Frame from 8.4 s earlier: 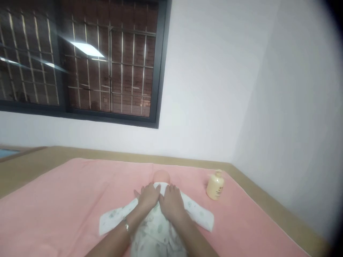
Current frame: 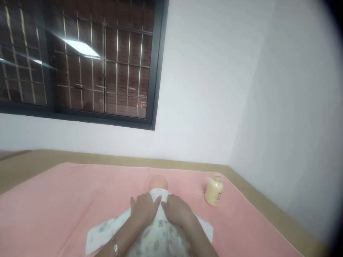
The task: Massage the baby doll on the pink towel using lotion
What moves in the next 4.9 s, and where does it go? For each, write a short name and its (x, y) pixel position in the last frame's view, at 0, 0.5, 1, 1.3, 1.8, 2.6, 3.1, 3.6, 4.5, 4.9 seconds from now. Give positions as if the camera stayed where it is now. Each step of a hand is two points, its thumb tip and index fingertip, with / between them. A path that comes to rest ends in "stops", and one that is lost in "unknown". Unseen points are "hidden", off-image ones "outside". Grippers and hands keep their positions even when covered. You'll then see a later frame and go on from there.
baby doll in white patterned onesie: (160, 227) (159, 223) (158, 233) (160, 236) (160, 239) stops
left hand: (160, 195)/(152, 198) (160, 189)/(154, 197) (155, 191)/(150, 199) (160, 200)/(151, 201) (160, 197)/(153, 200) (160, 205)/(154, 201) (160, 200)/(159, 203) (159, 203)/(155, 202) (158, 205)/(155, 204) (159, 198)/(156, 203)
right hand: (164, 199)/(167, 201) (166, 191)/(168, 202) (162, 203)/(163, 198) (165, 193)/(167, 201) (163, 199)/(166, 200) (163, 202)/(165, 205) (166, 204)/(167, 207) (168, 202)/(169, 207) (166, 195)/(168, 203) (165, 197)/(167, 204)

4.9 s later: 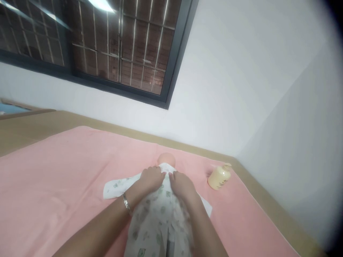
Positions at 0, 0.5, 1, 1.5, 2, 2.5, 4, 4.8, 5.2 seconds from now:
left hand: (165, 172)/(162, 175) (166, 172)/(163, 174) (164, 172)/(163, 177) (164, 173)/(161, 176) (165, 179)/(162, 178) (168, 179)/(161, 176) (167, 168)/(160, 171) stops

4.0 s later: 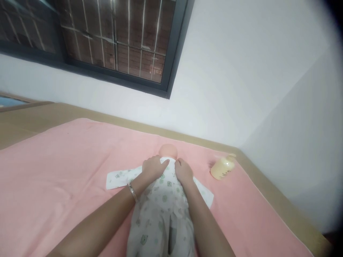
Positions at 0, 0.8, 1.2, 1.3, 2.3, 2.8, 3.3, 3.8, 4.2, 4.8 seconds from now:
left hand: (168, 159)/(161, 162) (168, 159)/(161, 162) (167, 159)/(160, 162) (168, 159)/(160, 162) (169, 166)/(163, 166) (169, 167)/(163, 167) (169, 166)/(162, 166) (169, 166)/(162, 167) (171, 168)/(163, 169) (170, 166)/(163, 165)
right hand: (178, 161)/(177, 167) (178, 161)/(175, 166) (177, 161)/(175, 165) (177, 160)/(175, 166) (176, 164)/(175, 170) (176, 162)/(175, 169) (178, 165)/(177, 176) (173, 166)/(175, 173) (173, 162)/(174, 168) (172, 164)/(174, 172)

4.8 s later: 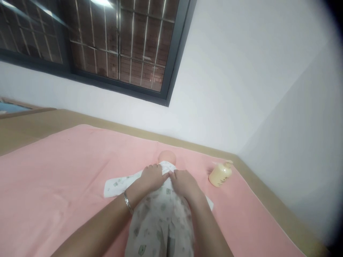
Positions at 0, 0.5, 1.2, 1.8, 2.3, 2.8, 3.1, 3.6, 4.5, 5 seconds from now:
baby doll in white patterned onesie: (163, 203) (162, 203) (162, 201) (163, 202) (163, 202) (163, 203) (162, 192) (162, 178) (161, 194) (162, 196)
left hand: (170, 172)/(163, 172) (166, 169)/(164, 172) (164, 168)/(161, 172) (165, 165)/(160, 170) (164, 165)/(160, 170) (164, 164)/(160, 170) (161, 164)/(158, 169) (158, 165)/(155, 168) (164, 167)/(160, 172) (164, 167)/(161, 173)
right hand: (171, 171)/(173, 179) (173, 174)/(173, 177) (172, 176)/(172, 180) (175, 166)/(176, 175) (177, 166)/(177, 175) (176, 166)/(177, 175) (175, 166)/(174, 173) (171, 165)/(168, 171) (170, 178)/(168, 178) (170, 173)/(170, 176)

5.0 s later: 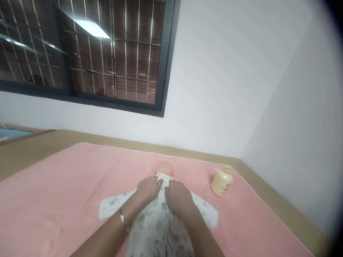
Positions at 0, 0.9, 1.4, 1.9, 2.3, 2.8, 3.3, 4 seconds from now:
baby doll in white patterned onesie: (161, 212) (164, 219) (164, 220) (163, 220) (165, 220) (162, 217) (163, 215) (163, 205)
left hand: (161, 179)/(159, 186) (165, 186)/(160, 187) (167, 184)/(160, 186) (164, 180)/(159, 186) (166, 185)/(160, 185) (164, 180)/(158, 185) (161, 182)/(158, 185) (160, 183)/(157, 186)
right hand: (168, 186)/(169, 188) (172, 179)/(173, 187) (171, 180)/(173, 188) (169, 185)/(171, 192) (172, 179)/(173, 189) (169, 180)/(172, 187) (167, 183)/(171, 189) (167, 191)/(170, 189)

